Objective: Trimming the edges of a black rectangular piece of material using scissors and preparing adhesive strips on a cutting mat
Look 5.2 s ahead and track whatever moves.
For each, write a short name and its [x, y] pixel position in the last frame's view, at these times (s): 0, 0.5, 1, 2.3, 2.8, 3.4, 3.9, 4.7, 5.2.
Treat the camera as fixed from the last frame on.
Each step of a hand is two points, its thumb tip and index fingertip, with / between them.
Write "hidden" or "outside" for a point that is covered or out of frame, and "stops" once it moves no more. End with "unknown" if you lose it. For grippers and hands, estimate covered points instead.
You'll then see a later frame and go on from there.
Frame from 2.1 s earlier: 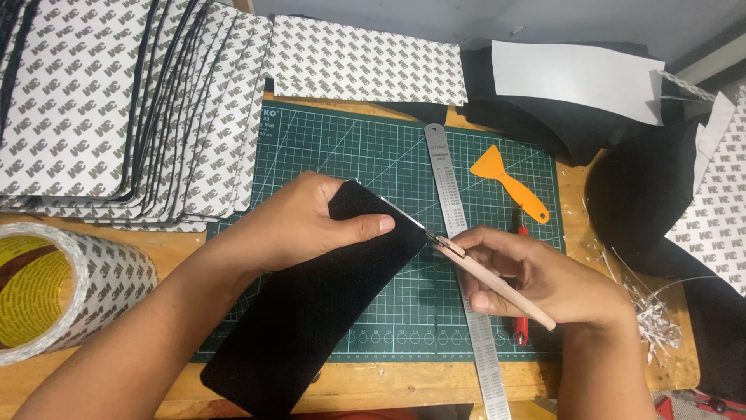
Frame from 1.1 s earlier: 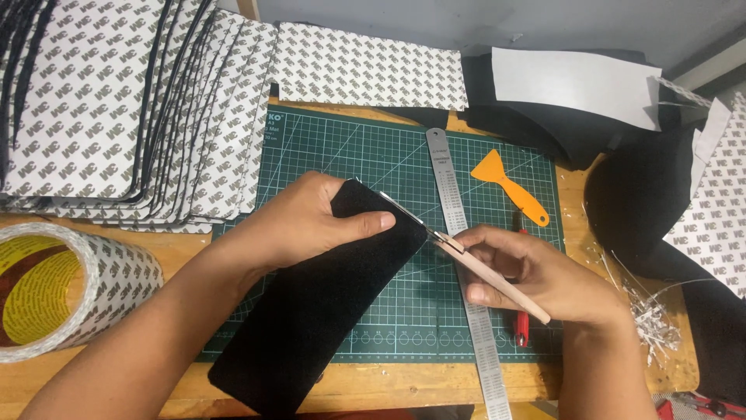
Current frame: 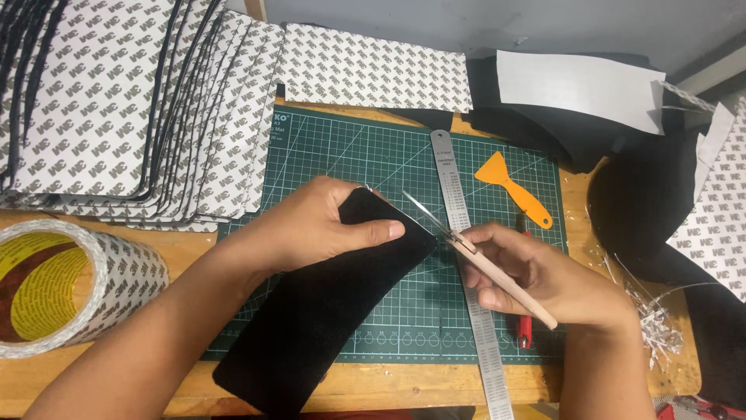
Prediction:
black rectangular piece with white 3M backing: [323, 302] [323, 304] [322, 303] [324, 305] [336, 310] [353, 301] [353, 306] [338, 318] [338, 318]
pink-handled scissors: [466, 249] [461, 259] [457, 255] [460, 241] [459, 248] [464, 230] [466, 210] [442, 235] [451, 211]
left hand: [398, 230]/[392, 234] [399, 235]/[388, 244] [400, 231]/[392, 241] [401, 236]/[392, 242] [400, 231]/[410, 232] [404, 217]/[422, 202] [406, 222]/[421, 208] [359, 170]/[368, 210] [391, 188]/[400, 187]
right hand: [476, 301]/[455, 254] [472, 311]/[448, 260] [466, 305]/[442, 260] [468, 292]/[451, 250] [467, 299]/[445, 249] [464, 276]/[453, 233] [448, 259]/[458, 213] [432, 268]/[435, 222] [450, 245]/[462, 192]

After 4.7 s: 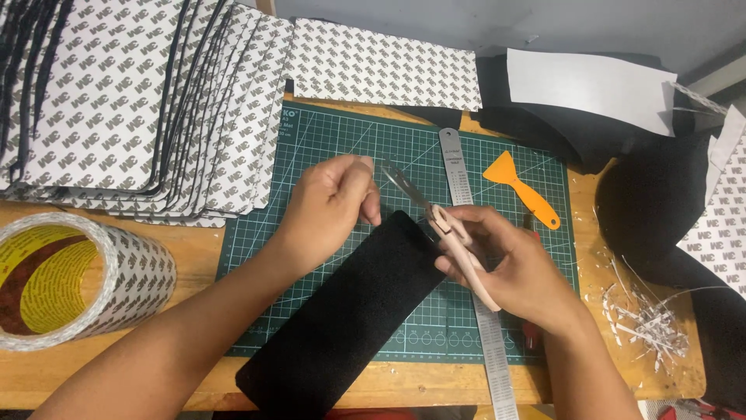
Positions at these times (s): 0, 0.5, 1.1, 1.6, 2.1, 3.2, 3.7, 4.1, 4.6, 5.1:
pink-handled scissors: [449, 233] [460, 210] [459, 212] [446, 213] [439, 218] [444, 221] [448, 236] [458, 231] [509, 190] [516, 186]
left hand: [368, 167]/[376, 208] [400, 186]/[408, 185] [401, 194]/[413, 197] [402, 199]/[398, 203] [396, 201]/[396, 203] [407, 218]/[410, 219] [409, 235]/[406, 237] [399, 225]/[403, 232] [403, 212]/[374, 240] [453, 364]/[420, 361]
right hand: [439, 267]/[442, 220] [457, 244]/[471, 191] [488, 238]/[483, 188] [479, 238]/[472, 190] [465, 243]/[463, 191] [480, 243]/[471, 191] [467, 237]/[468, 198] [479, 247]/[482, 194] [495, 235]/[528, 170] [502, 232]/[534, 172]

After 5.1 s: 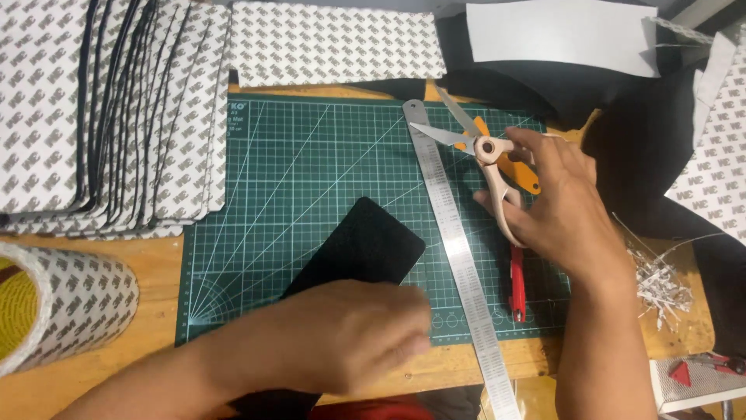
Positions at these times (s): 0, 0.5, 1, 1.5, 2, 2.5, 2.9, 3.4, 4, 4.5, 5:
black rectangular piece with white 3M backing: [340, 268] [340, 268] [340, 268] [340, 268] [314, 333] [324, 311] [345, 277] [379, 252] [393, 249] [365, 220] [360, 211]
pink-handled scissors: [490, 150] [477, 146] [472, 146] [472, 148] [469, 145] [487, 141] [456, 165] [475, 158] [480, 156] [451, 186] [428, 206]
left hand: [425, 348]/[391, 349] outside outside [426, 345]/[412, 351] [390, 272]/[421, 209] [388, 231]/[410, 183] [364, 180]/[365, 123] [367, 179]/[300, 87] [396, 215]/[390, 179] [373, 182]/[365, 155] [352, 169]/[353, 151]
right hand: [479, 201]/[508, 132] [470, 197]/[494, 131] [468, 196]/[489, 132] [465, 197]/[488, 131] [461, 192]/[484, 131] [464, 184]/[486, 137] [425, 220]/[444, 171] [433, 210]/[455, 168] [441, 203]/[469, 153] [424, 236]/[428, 191] [418, 265]/[410, 219]

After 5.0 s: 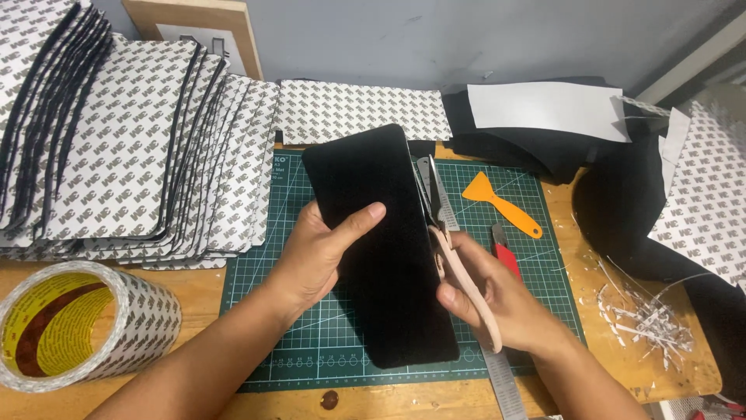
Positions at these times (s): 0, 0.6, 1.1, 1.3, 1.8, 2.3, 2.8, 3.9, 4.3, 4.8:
right hand: [437, 293]/[427, 256] [439, 293]/[420, 251] [437, 289]/[418, 254] [434, 286]/[421, 263] [431, 288]/[422, 267] [428, 288]/[430, 279] [432, 283]/[420, 269] [425, 284]/[419, 274] [424, 282]/[423, 278] [427, 279]/[414, 264]

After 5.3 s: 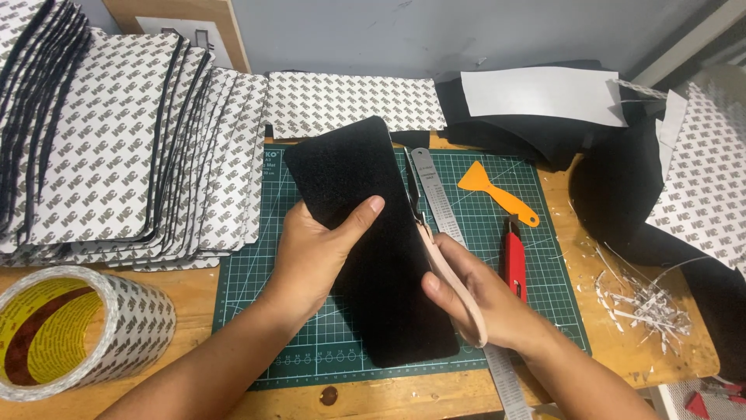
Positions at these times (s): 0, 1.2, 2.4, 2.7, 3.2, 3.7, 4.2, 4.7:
black rectangular piece with white 3M backing: [375, 244] [369, 231] [346, 155] [436, 289] [377, 279] stops
pink-handled scissors: [425, 236] [523, 198] [506, 198] [509, 195] [502, 186] [503, 189] [517, 190] [517, 190]
red utility knife: [514, 260] [514, 260] [514, 260] [514, 260] [514, 260] [514, 260] [500, 308] hidden
left hand: [377, 202]/[373, 191] [345, 195]/[339, 199] [321, 184]/[318, 158] [419, 321]/[448, 296] [354, 340]/[390, 304] [372, 349]/[385, 306] stops
right hand: [423, 280]/[410, 265] [507, 249]/[521, 193] [519, 199]/[530, 175] [510, 202]/[521, 180] [488, 214]/[492, 195] [490, 228]/[485, 206] [483, 259]/[491, 231] [521, 257]/[517, 227]

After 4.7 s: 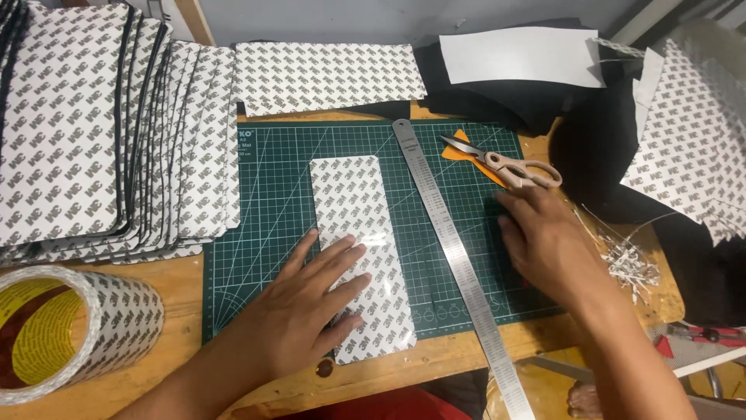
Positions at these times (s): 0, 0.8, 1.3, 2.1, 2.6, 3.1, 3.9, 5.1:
orange plastic scraper: [472, 159] [460, 180] [478, 163] [380, 253] [364, 206] [358, 167] [351, 200] [305, 175]
left hand: [361, 319]/[369, 282] [358, 321]/[367, 285] [359, 322]/[365, 283] [367, 329]/[349, 307] stops
right hand: [501, 224]/[498, 195] [480, 203]/[478, 182] [506, 193]/[497, 165] [403, 300]/[398, 251] [383, 239]/[378, 203] [372, 192]/[372, 161] [368, 227]/[367, 194] [329, 184]/[326, 164]

